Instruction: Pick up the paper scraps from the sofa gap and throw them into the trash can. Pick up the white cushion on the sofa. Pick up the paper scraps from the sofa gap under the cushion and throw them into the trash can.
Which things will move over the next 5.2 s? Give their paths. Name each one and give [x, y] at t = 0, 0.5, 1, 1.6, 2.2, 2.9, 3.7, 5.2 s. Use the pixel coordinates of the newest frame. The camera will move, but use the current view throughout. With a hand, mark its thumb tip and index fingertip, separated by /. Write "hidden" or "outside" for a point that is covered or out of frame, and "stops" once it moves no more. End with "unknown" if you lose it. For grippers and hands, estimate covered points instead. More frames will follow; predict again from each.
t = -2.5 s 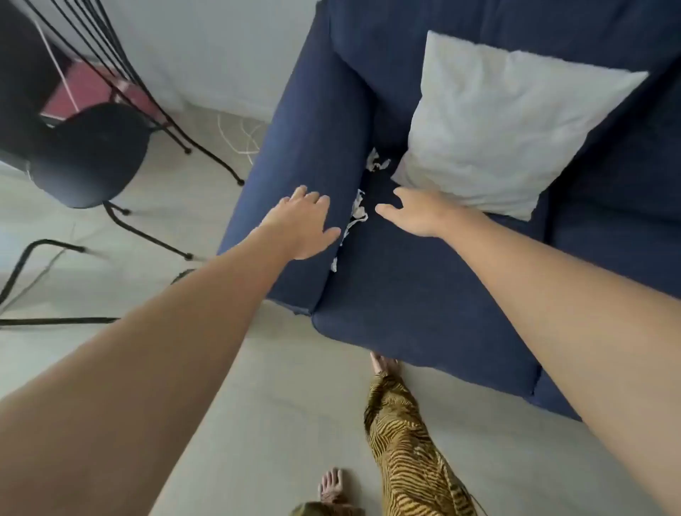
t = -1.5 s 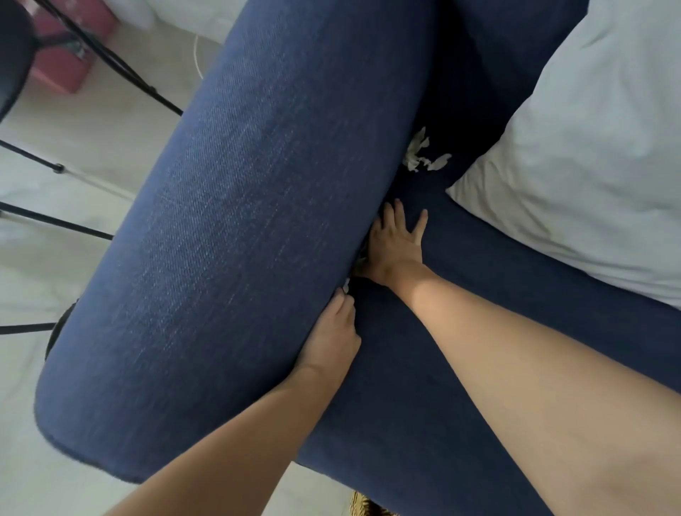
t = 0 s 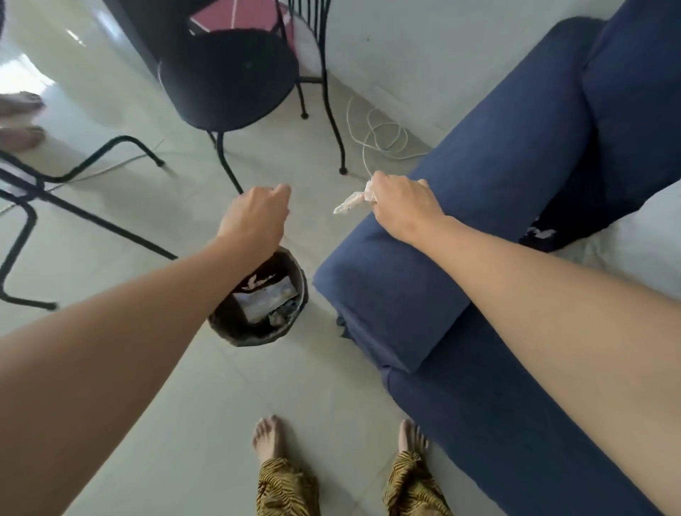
white cushion: [638, 245] [638, 245] [638, 245] [638, 245] [638, 245] [640, 255] [543, 384] [532, 407]
crumpled white paper scraps: [354, 199] [234, 272] [244, 276] [234, 290] hidden hidden hidden hidden
left hand: [282, 205]/[277, 207] [198, 277]/[199, 286] [196, 285]/[210, 277] [212, 243]/[210, 236] [528, 173]/[489, 135] outside outside/[599, 289] [557, 260]/[557, 221]
right hand: [382, 194]/[379, 189] [251, 262]/[268, 261] [254, 281]/[272, 269] [248, 235]/[270, 226] [560, 186]/[595, 159] outside outside [606, 256]/[643, 269]

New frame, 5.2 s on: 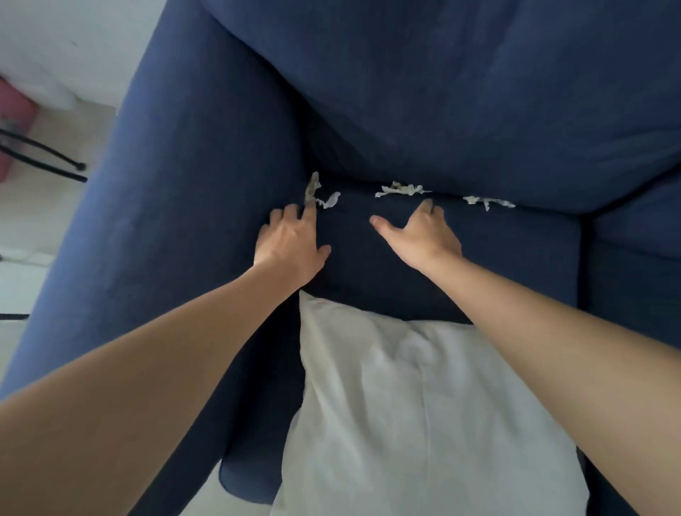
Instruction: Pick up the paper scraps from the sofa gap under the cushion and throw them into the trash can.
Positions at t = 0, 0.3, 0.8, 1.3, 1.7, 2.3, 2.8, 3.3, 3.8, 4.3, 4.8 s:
curled white paper scraps: [319, 193] [325, 188] hidden hidden hidden hidden outside hidden hidden hidden hidden
twisted white paper scraps: [402, 189] [402, 189] [399, 194] [395, 214] [364, 189] outside outside outside hidden hidden hidden
left hand: [328, 244]/[307, 196] [325, 219]/[322, 175] [327, 204]/[328, 174] [307, 230]/[312, 204] [288, 227]/[293, 223] outside outside outside outside [100, 148]/[80, 114] [463, 166]/[418, 130]
right hand: [373, 213]/[430, 198] [376, 186]/[428, 193] [405, 195]/[424, 192] [419, 222]/[412, 210] [368, 189]/[376, 192] outside outside [14, 454]/outside outside [222, 126]/[284, 76] [509, 197]/[541, 198]

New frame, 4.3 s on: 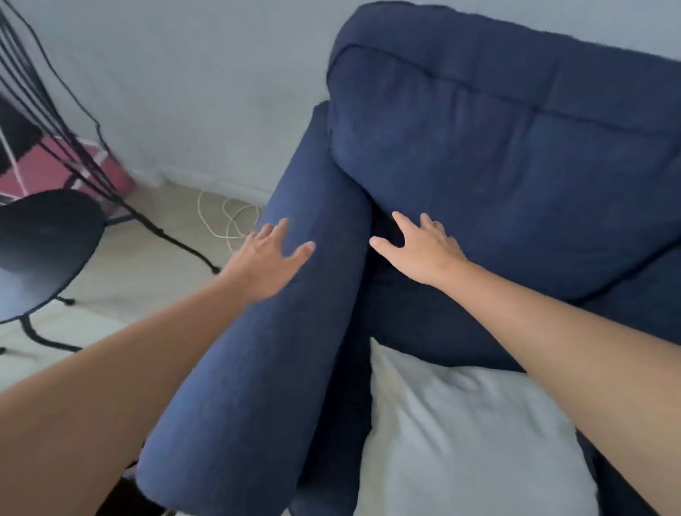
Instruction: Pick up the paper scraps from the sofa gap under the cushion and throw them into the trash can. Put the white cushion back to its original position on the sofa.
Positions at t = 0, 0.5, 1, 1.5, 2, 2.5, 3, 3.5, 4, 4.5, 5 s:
thin white paper scrap: [503, 286] [503, 286] [497, 275] [489, 263] [481, 248] [216, 251] [68, 458] hidden hidden hidden hidden
left hand: [312, 241]/[283, 219] [492, 261]/[458, 236] [471, 273]/[439, 276] [461, 273]/[433, 269] [404, 249]/[380, 240] [122, 306]/[111, 295] outside outside outside [234, 343]/[218, 311] [451, 410]/[402, 360]
right hand: [374, 235]/[398, 209] [522, 283]/[543, 286] [482, 276]/[529, 286] [513, 289]/[524, 289] [482, 248]/[483, 258] [223, 252]/[228, 262] [65, 459]/[79, 453] [55, 505]/[62, 450] [37, 419]/[76, 365] [291, 322]/[328, 282] [511, 415]/[533, 387]

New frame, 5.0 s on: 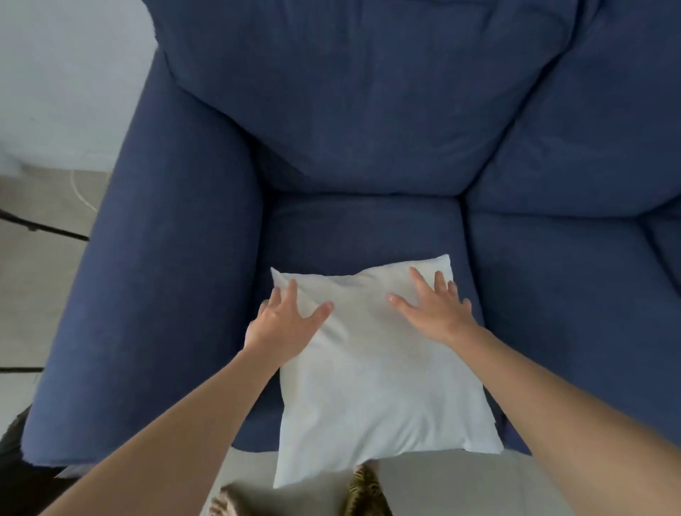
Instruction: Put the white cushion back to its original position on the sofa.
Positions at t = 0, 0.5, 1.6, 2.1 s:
white cushion: [378, 367] [370, 374] [379, 131] [376, 140]
left hand: [332, 300]/[291, 273] [334, 293]/[287, 303] [317, 89]/[296, 75] [320, 97]/[300, 92]
right hand: [390, 292]/[412, 267] [424, 290]/[448, 285] [442, 113]/[486, 91] [436, 119]/[476, 97]

